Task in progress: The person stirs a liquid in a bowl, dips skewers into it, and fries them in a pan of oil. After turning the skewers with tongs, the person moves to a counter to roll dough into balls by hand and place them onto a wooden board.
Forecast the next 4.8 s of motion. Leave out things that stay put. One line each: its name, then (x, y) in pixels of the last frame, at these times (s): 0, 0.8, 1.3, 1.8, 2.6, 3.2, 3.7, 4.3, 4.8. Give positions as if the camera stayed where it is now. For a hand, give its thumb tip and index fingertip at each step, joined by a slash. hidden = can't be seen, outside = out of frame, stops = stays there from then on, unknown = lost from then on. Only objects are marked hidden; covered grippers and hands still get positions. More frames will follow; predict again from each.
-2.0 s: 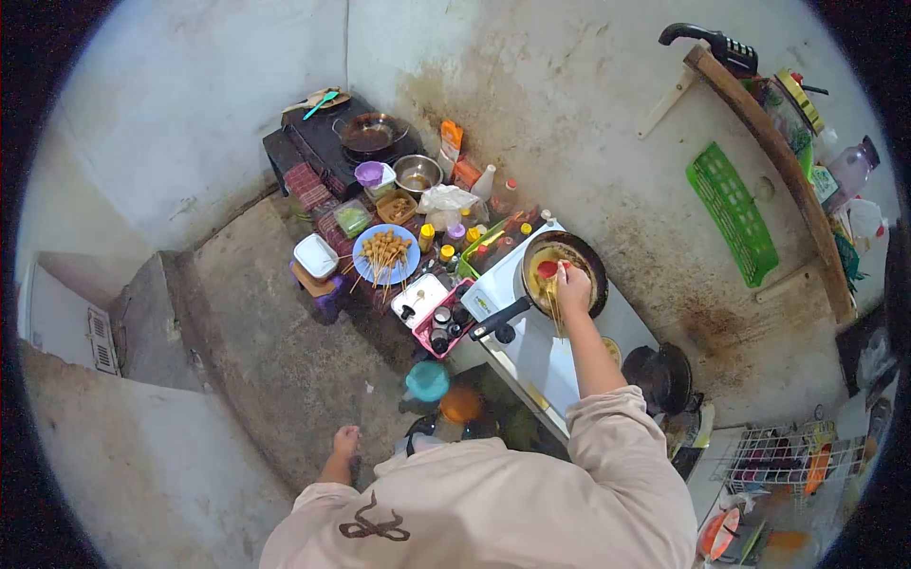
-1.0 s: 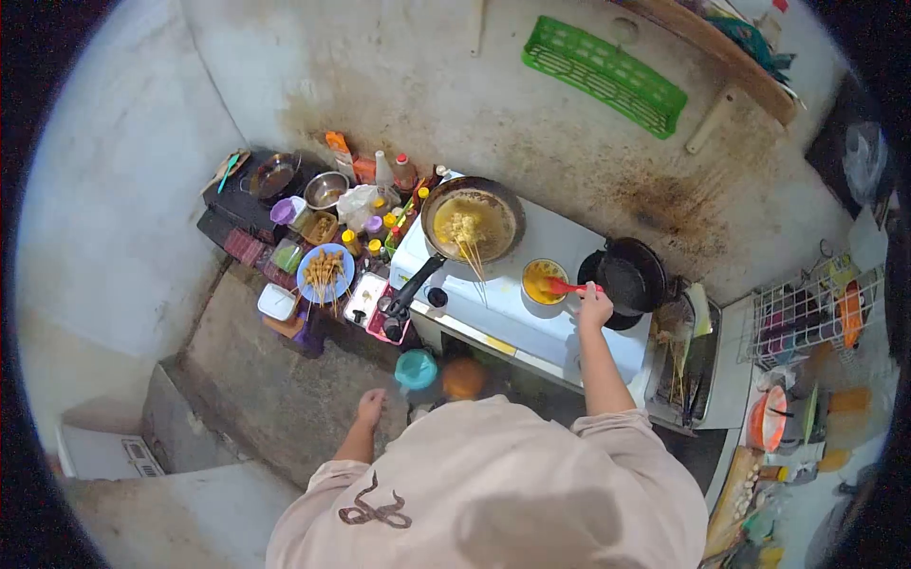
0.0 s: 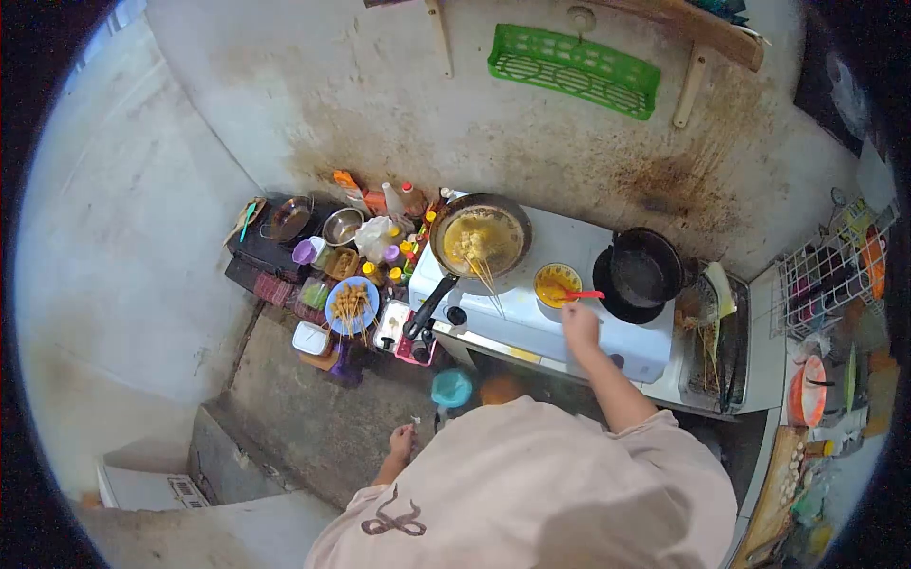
left hand: (412, 425)/(413, 425) (388, 437)/(389, 436) (386, 434)/(387, 434) (387, 439)/(387, 442) (388, 445)/(388, 447) (390, 442)/(390, 444) (399, 441)/(399, 440) (494, 422)/(486, 420) (522, 393)/(522, 390)
right hand: (565, 306)/(568, 308) (494, 300)/(501, 300) (499, 300)/(503, 300) (507, 299)/(505, 306) (520, 285)/(522, 286) (512, 285)/(512, 287) (626, 329)/(627, 325) (725, 390)/(736, 395) (730, 414)/(742, 413)

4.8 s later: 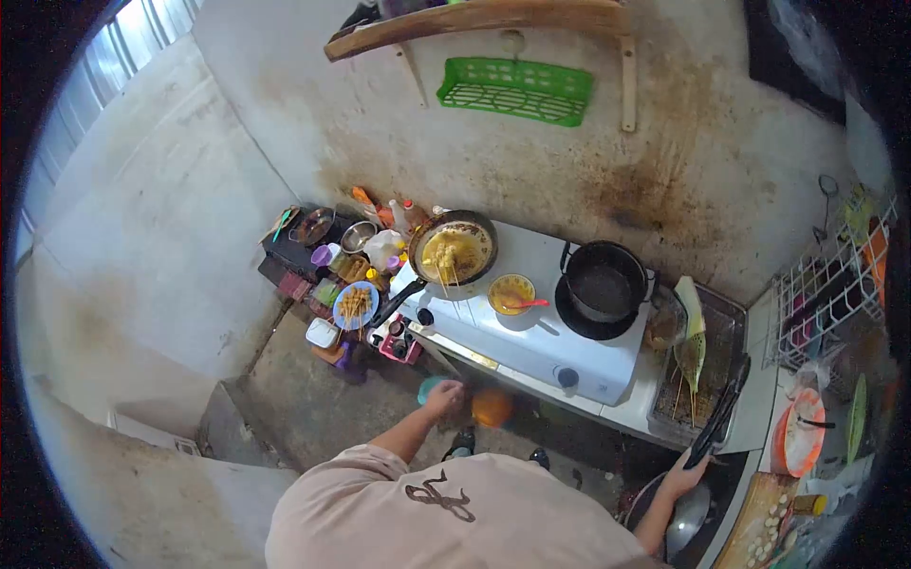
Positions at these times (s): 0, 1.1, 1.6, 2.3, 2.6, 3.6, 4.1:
black tongs: (719, 413) (448, 261) (452, 260) (454, 254) (450, 251) (462, 266) (468, 268)
left hand: (460, 389)/(463, 387) (352, 410)/(356, 411) (355, 416)/(358, 418) (354, 423)/(356, 427) (362, 427)/(363, 430) stops
right hand: (691, 449)/(709, 450) (424, 274)/(446, 269) (438, 273)/(455, 266) (441, 272)/(453, 262) (435, 268)/(448, 264) (441, 282)/(461, 279) (460, 275)/(476, 287)

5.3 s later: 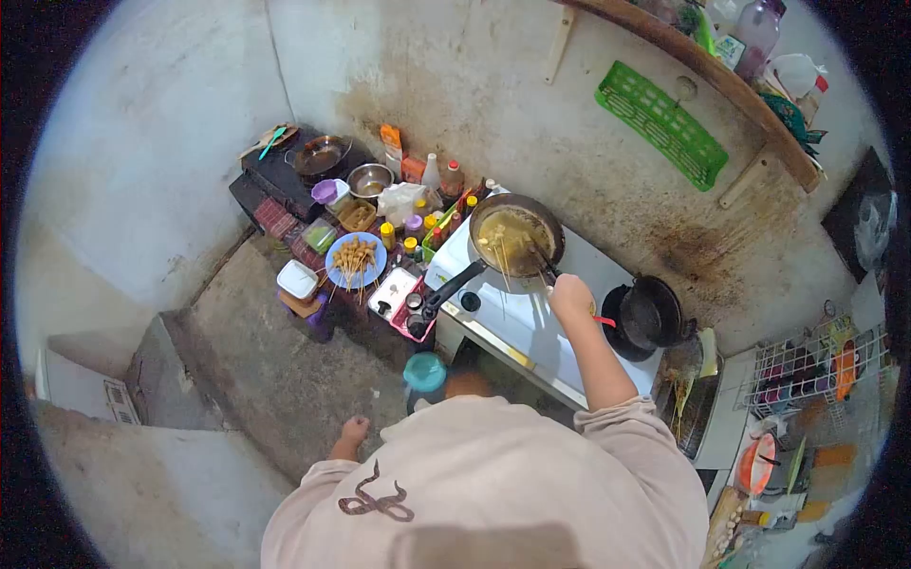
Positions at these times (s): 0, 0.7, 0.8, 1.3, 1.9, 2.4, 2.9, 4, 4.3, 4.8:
black tongs: (547, 266) (560, 264) (562, 264) (559, 268) (551, 261) (544, 265) (560, 267) (548, 240) (573, 235) (564, 239)
right hand: (548, 290)/(561, 291) (566, 282)/(583, 285) (567, 283)/(584, 288) (554, 283)/(571, 290) (548, 278)/(561, 281) (555, 280)/(559, 298) (555, 284)/(569, 294) (558, 256)/(574, 254) (588, 248)/(594, 261) (606, 260)/(606, 246)

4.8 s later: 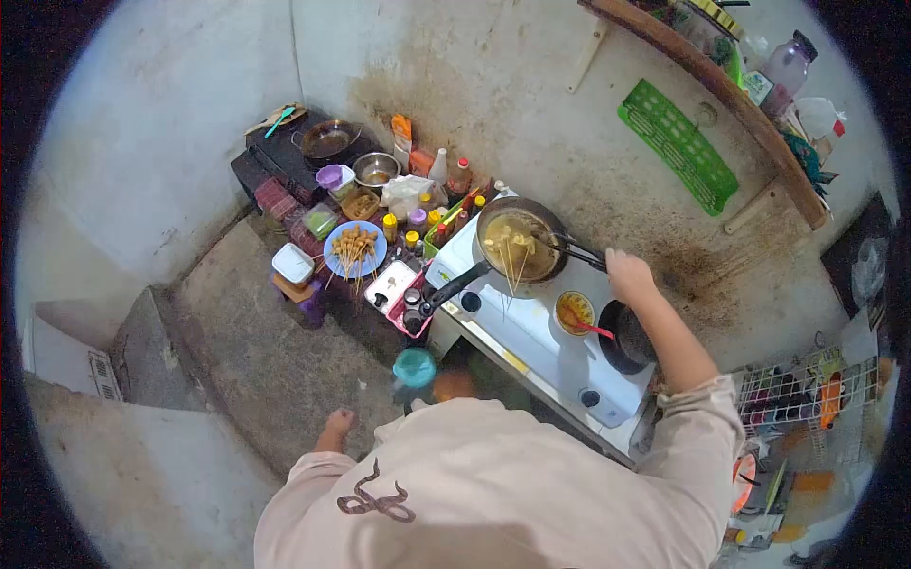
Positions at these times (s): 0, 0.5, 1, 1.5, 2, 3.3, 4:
black tongs: (575, 249) (558, 234) (569, 235) (585, 265) (583, 266) (555, 247) (556, 255)
bamboo skewer with egg-coated food: (522, 266) (521, 263) (509, 234) (535, 222) (541, 231) (518, 225) (519, 218)
left hand: (354, 414)/(349, 414) (369, 433)/(366, 432) (372, 450)/(367, 453) (378, 440)/(374, 442) (375, 445)/(371, 447) (365, 441)/(363, 442) (362, 430)/(358, 434)
right hand: (614, 274)/(615, 261) (585, 228)/(589, 227) (609, 253)/(609, 246) (612, 277)/(622, 286) (602, 269)/(609, 275) (571, 257)/(588, 258) (571, 275)/(585, 272)

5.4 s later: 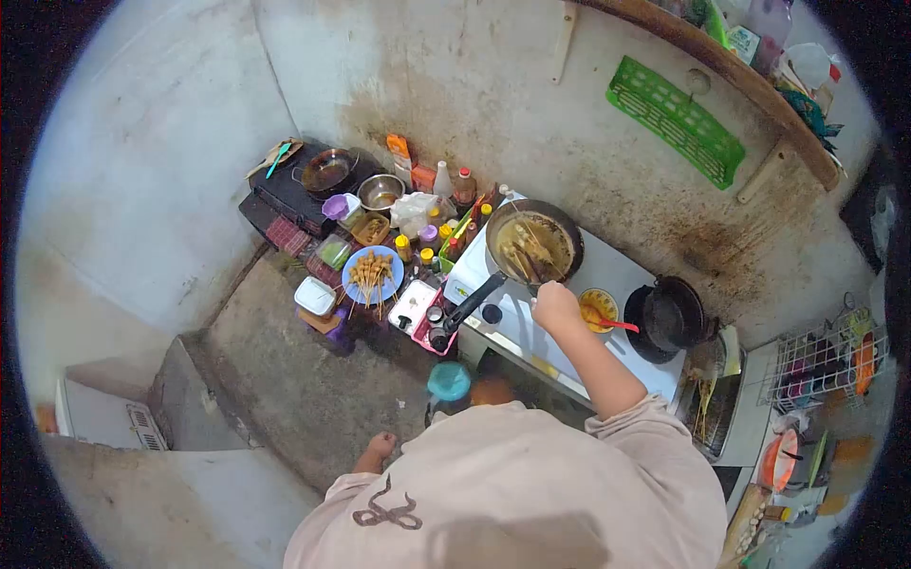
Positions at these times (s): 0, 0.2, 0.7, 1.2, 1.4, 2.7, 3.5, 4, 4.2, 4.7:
black tongs: (527, 272) (519, 271) (537, 276) (539, 276) (549, 271) (531, 273) (538, 283) (635, 322) (631, 331) (640, 332)
bamboo skewer with egg-coated food: (519, 285) (519, 285) (519, 285) (519, 285) (519, 285) (519, 285) (519, 273) (609, 328) (598, 331) (593, 337)
left hand: (397, 436)/(394, 439) (395, 438)/(392, 440) (396, 445)/(391, 446) (394, 448)/(390, 451) (394, 447)/(391, 450) (390, 436)/(386, 437) (385, 429)/(382, 433) (388, 436)/(384, 436) (405, 441)/(400, 442) (429, 453)/(422, 455)
right hand: (533, 303)/(548, 303) (538, 293)/(550, 304) (542, 302)/(558, 303) (550, 293)/(559, 309) (558, 298)/(574, 303) (534, 303)/(550, 305) (539, 309)/(556, 312) (658, 345)/(661, 363) (648, 345)/(658, 359) (648, 341)/(666, 350)

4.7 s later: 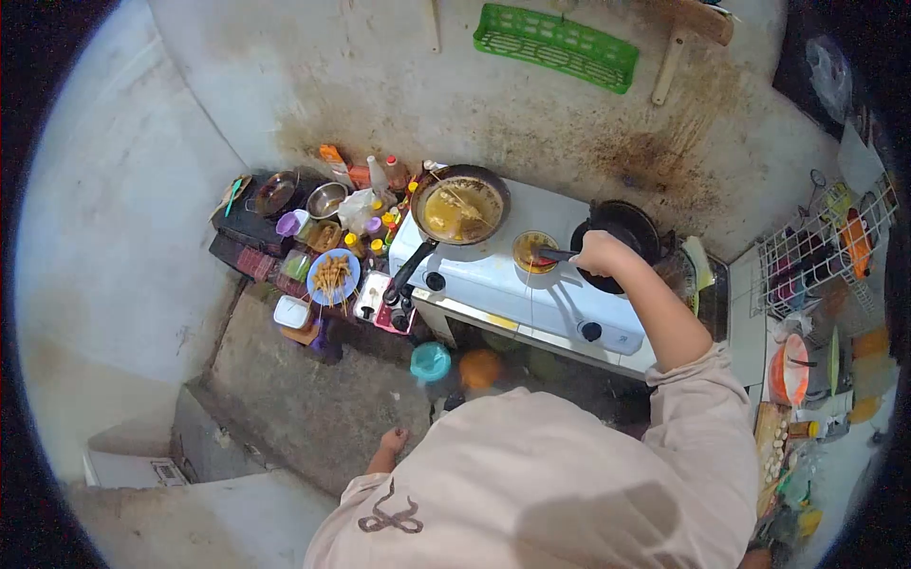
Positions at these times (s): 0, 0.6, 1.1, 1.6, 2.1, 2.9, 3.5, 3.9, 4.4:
black tongs: (559, 255) (549, 247) (529, 250) (520, 245) (528, 247) (580, 257) (600, 270) (472, 217) (411, 206)
bamboo skewer with egg-coated food: (531, 277) (522, 276) (527, 266) (503, 266) (507, 267) (538, 271) (560, 268) (444, 243) (400, 240)
left hand: (408, 430)/(405, 434) (405, 440)/(401, 443) (393, 414)/(389, 420) (378, 401)/(376, 402) (380, 404)/(379, 406) (406, 412)/(402, 410) (410, 418)/(406, 418) (391, 427)/(389, 428) (365, 446)/(365, 448)
right hand: (571, 262)/(595, 266) (571, 251)/(585, 254) (545, 253)/(566, 256) (538, 251)/(558, 253) (546, 251)/(568, 255) (613, 261)/(623, 275) (641, 286)/(642, 299) (503, 218)/(522, 225) (434, 204)/(456, 194)

